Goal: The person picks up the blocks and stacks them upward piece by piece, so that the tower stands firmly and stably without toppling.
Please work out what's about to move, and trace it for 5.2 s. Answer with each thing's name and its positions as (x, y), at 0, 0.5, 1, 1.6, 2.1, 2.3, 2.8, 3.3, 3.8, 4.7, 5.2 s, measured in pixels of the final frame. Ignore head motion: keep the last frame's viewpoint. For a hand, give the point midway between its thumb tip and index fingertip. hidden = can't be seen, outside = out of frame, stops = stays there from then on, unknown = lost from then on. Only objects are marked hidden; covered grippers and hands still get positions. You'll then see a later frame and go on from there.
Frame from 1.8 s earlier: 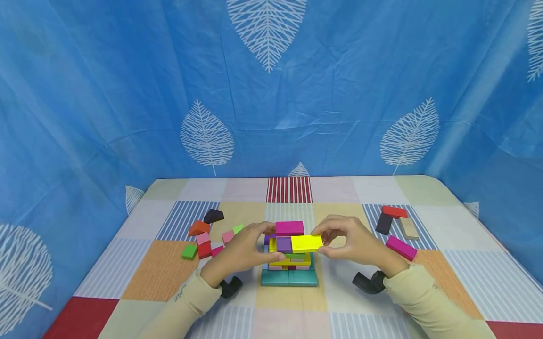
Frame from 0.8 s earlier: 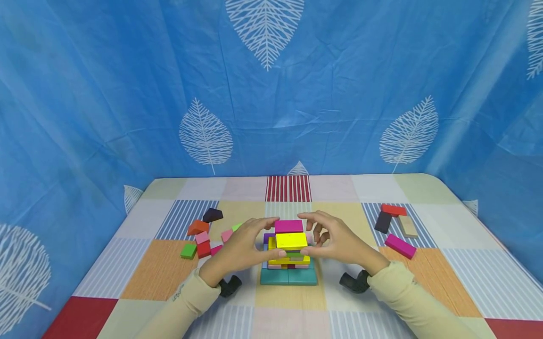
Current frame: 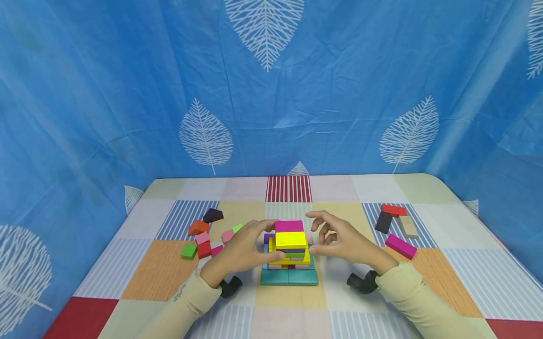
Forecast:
magenta rectangular block: (400, 247) (400, 247) (400, 247) (400, 247) (402, 247) (399, 244) (382, 234) (359, 225) (329, 221) (294, 223) (290, 224)
right hand: (310, 234) (346, 235) (374, 235) (405, 238) (409, 250) (406, 247) (388, 238) (364, 229) (335, 224) (300, 224) (296, 225)

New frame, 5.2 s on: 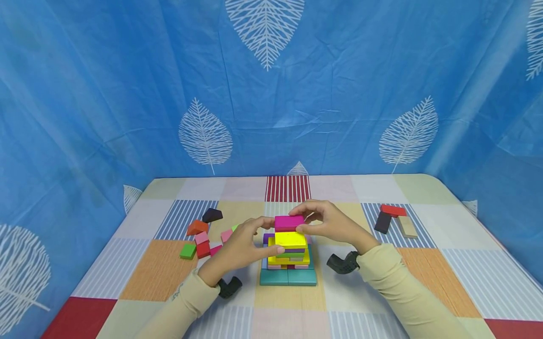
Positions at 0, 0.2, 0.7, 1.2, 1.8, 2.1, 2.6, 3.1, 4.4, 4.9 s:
dark brown rectangular block: (383, 222) (383, 222) (383, 222) (383, 222) (384, 222) (384, 223) (373, 226) (349, 225) (296, 236) (293, 235)
right hand: (296, 224) (295, 224) (322, 214) (364, 206) (388, 214) (389, 221) (377, 230) (353, 228) (305, 237) (302, 237)

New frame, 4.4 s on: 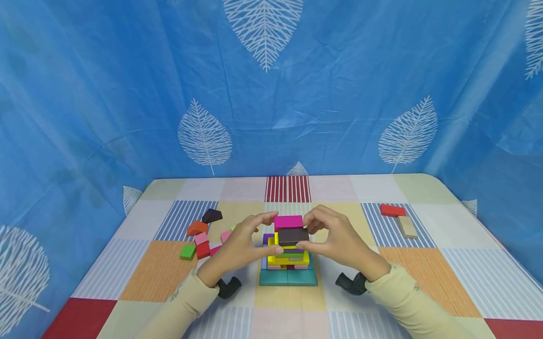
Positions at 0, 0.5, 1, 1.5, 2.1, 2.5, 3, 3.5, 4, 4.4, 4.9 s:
lime green square block: (235, 229) (235, 229) (235, 229) (235, 229) (235, 229) (237, 230) (238, 229) (256, 204) (280, 218) stops
left hand: (283, 232) (282, 231) (282, 231) (270, 219) (240, 230) (238, 231) (236, 236) (258, 207) (280, 219) (282, 221) (270, 210)

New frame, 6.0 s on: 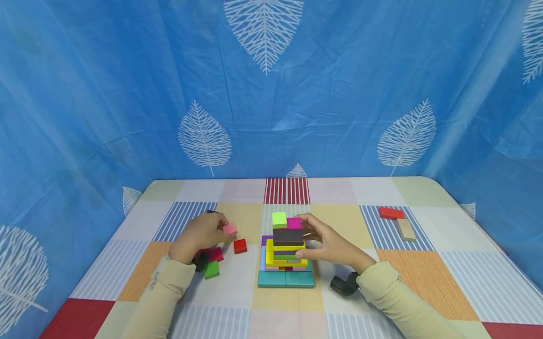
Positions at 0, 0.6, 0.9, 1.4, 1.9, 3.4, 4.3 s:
light pink square block: (230, 230) (267, 202) (289, 209) (296, 219) stops
red square block: (240, 246) (240, 246) (240, 246) (240, 246) (240, 246) (244, 253) (275, 234)
left hand: (232, 236) (268, 206) (289, 212) (295, 221) (287, 215) (244, 255) (273, 239)

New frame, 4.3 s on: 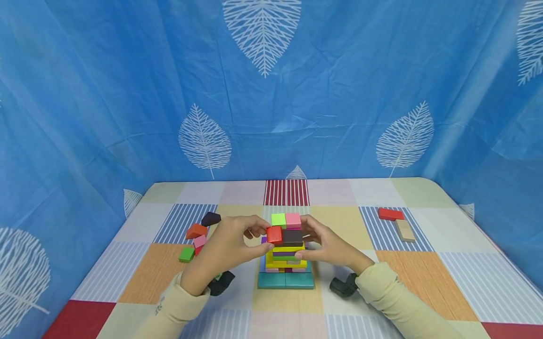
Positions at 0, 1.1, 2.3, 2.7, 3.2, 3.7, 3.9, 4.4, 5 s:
hot pink square block: (217, 257) (217, 257) (260, 212) (294, 228) stops
left hand: (272, 240) (239, 239) (261, 217) (291, 231) (289, 228) (278, 227) (279, 227) (247, 225) (202, 239)
right hand: (293, 239) (292, 238) (293, 238) (292, 238) (293, 236) (298, 225) (297, 225) (295, 231) (294, 236)

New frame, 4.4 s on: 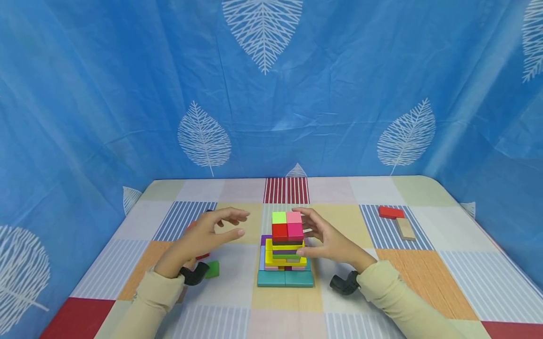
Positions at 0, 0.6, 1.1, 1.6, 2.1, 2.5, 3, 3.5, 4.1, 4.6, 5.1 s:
light pink square block: (200, 240) (200, 240) (208, 238) (239, 216) (274, 214) (281, 215) stops
green square block: (212, 269) (212, 269) (212, 269) (212, 269) (212, 269) (212, 269) (212, 269) (212, 269) (232, 257) (260, 204) (295, 211)
left hand: (247, 224) (202, 237) (207, 241) (238, 218) (276, 214) (282, 215) (259, 213) (217, 260) (230, 260) (259, 208) (293, 213)

